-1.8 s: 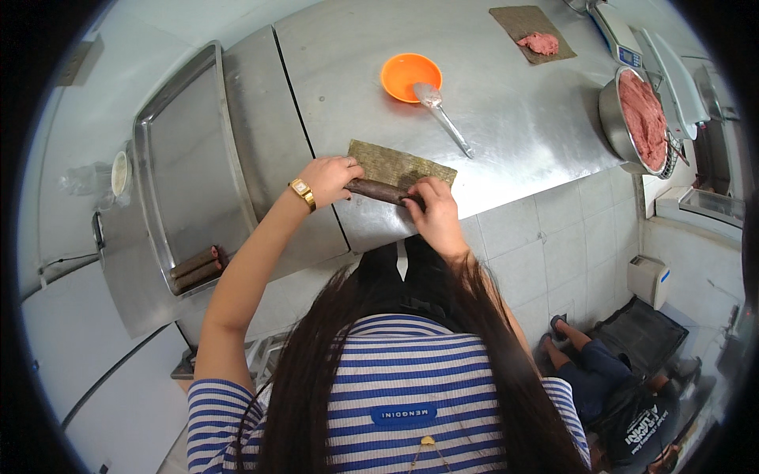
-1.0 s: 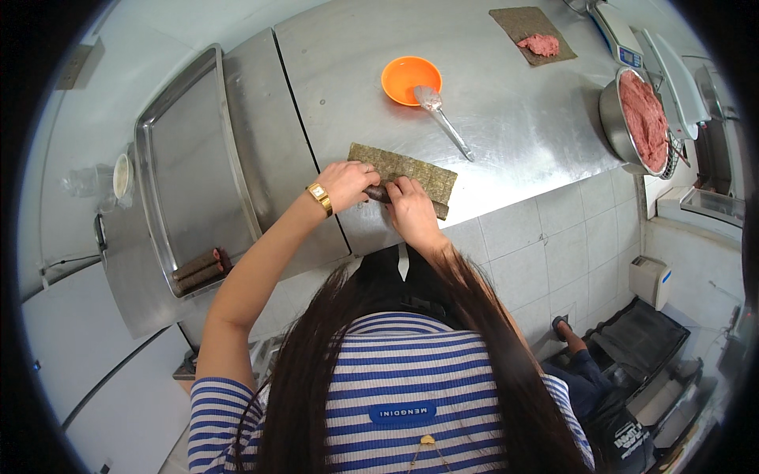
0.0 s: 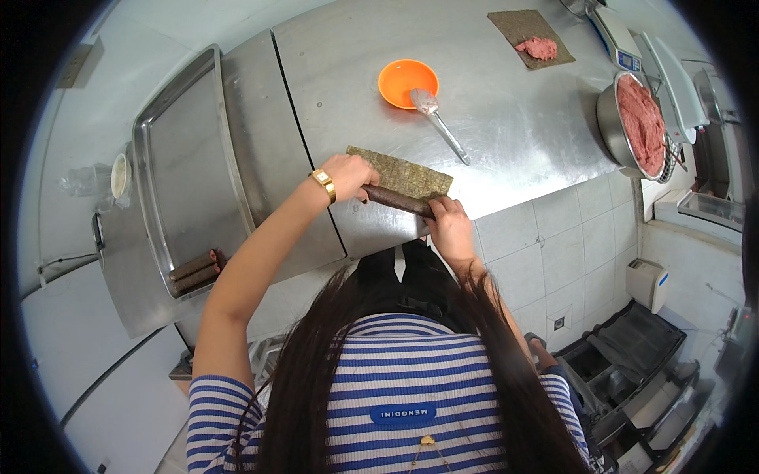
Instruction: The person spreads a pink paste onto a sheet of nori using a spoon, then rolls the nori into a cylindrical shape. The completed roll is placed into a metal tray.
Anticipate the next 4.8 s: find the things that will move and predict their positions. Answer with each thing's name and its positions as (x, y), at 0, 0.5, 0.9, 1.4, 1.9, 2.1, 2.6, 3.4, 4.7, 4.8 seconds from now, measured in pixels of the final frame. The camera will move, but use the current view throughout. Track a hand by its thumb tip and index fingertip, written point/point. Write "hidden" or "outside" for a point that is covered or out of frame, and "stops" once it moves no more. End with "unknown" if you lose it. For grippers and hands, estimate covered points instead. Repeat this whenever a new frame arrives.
nori roll filled with pink paste: (394, 197) (394, 187) (396, 186) (397, 180) (395, 175) (397, 175) (396, 175) (391, 172) (386, 161) (385, 161)
left hand: (362, 199)/(368, 183) (361, 193)/(368, 175) (361, 190)/(368, 175) (361, 179)/(371, 162) (364, 177)/(371, 163) (362, 176)/(372, 163) (373, 183)/(382, 166) (331, 177)/(327, 164) (394, 180)/(370, 149) (393, 178)/(369, 148)
right hand: (428, 221)/(430, 202) (396, 205)/(393, 183) (421, 207)/(421, 188) (402, 198)/(400, 175) (400, 187)/(399, 168) (422, 194)/(423, 176) (403, 194)/(401, 172) (401, 185)/(401, 167) (381, 134)/(363, 115) (381, 136)/(362, 117)

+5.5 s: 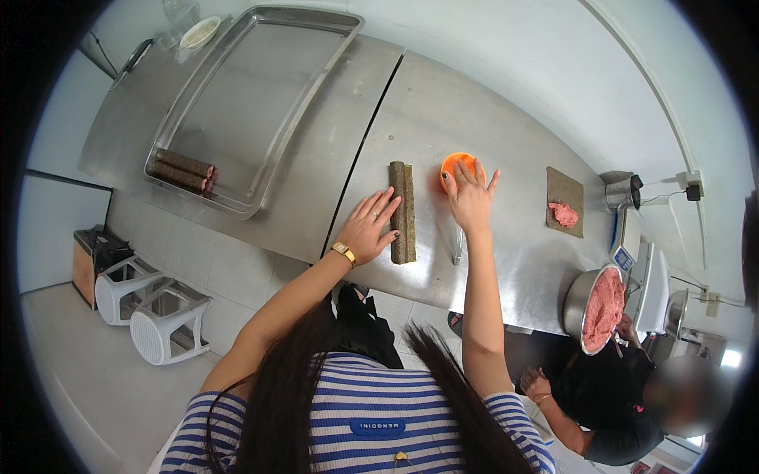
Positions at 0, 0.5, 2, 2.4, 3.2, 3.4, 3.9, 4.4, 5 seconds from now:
nori roll filled with pink paste: (402, 214) (402, 212) (402, 212) (401, 212) (401, 214) (401, 214) (400, 209) (379, 229) (381, 226)
right hand: (441, 179)/(453, 167) (424, 227)/(427, 204) (438, 218)/(437, 194) (417, 277)/(421, 247) (413, 224)/(407, 195) (410, 196)/(407, 168) (391, 227)/(407, 211) (383, 247)/(388, 231) (379, 241)/(387, 221)

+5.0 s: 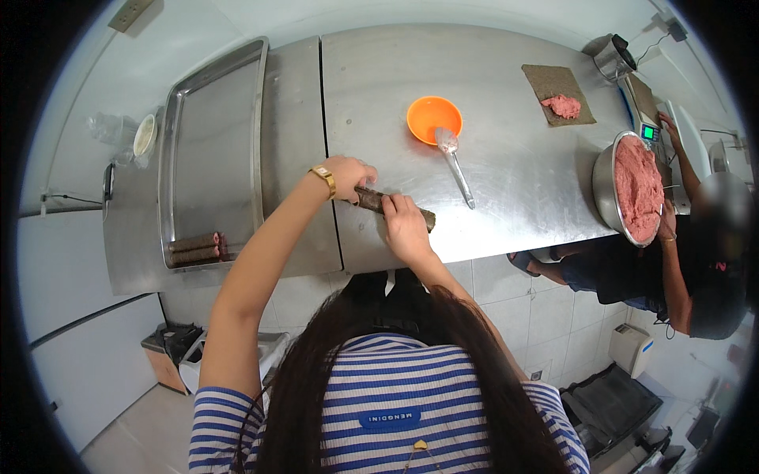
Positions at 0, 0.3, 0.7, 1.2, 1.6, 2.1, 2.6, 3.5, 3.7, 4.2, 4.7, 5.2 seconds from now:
nori roll filled with pink paste: (384, 205) (387, 203) (384, 201) (386, 200) (381, 199) (380, 200) (380, 198) (397, 192) (399, 192) (398, 194) (391, 194) (378, 219)
metal spoon: (455, 166) (455, 166) (455, 166) (453, 163) (485, 207) (449, 241) (482, 219) (317, 155) (315, 158) (452, 125) (471, 151) (471, 151)
left hand: (351, 201)/(366, 182) (353, 205)/(365, 188) (353, 199)/(359, 184) (373, 209)/(384, 191) (407, 222)/(415, 204) (412, 219)/(418, 206) (410, 223)/(419, 201) (403, 212)/(398, 183) (407, 209)/(400, 184) (374, 199)/(377, 175) (348, 191)/(356, 176) (338, 242)/(330, 226)
right hand: (389, 220)/(387, 198) (388, 219)/(388, 197) (407, 218)/(408, 201) (460, 183)/(471, 166) (487, 221)/(488, 214) (440, 257)/(447, 252) (489, 225)/(486, 219) (329, 140)/(336, 140) (325, 146)/(332, 145) (470, 135)/(460, 125) (447, 169)/(449, 149) (387, 225)/(371, 214)

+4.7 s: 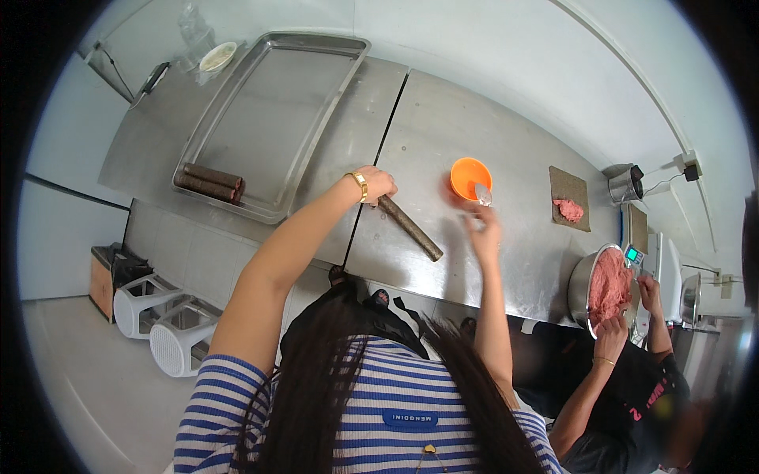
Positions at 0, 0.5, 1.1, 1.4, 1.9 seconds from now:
nori roll filled with pink paste: (406, 224) (388, 240) (383, 277) (378, 275) (290, 199)
left hand: (372, 204)/(384, 196) (345, 242)/(342, 226) (359, 296)/(361, 286) (354, 293)/(355, 276) (262, 208)/(277, 194)
right hand: (461, 223)/(469, 207) (393, 247)/(384, 232) (393, 284)/(373, 277) (389, 280)/(369, 268) (301, 210)/(287, 194)

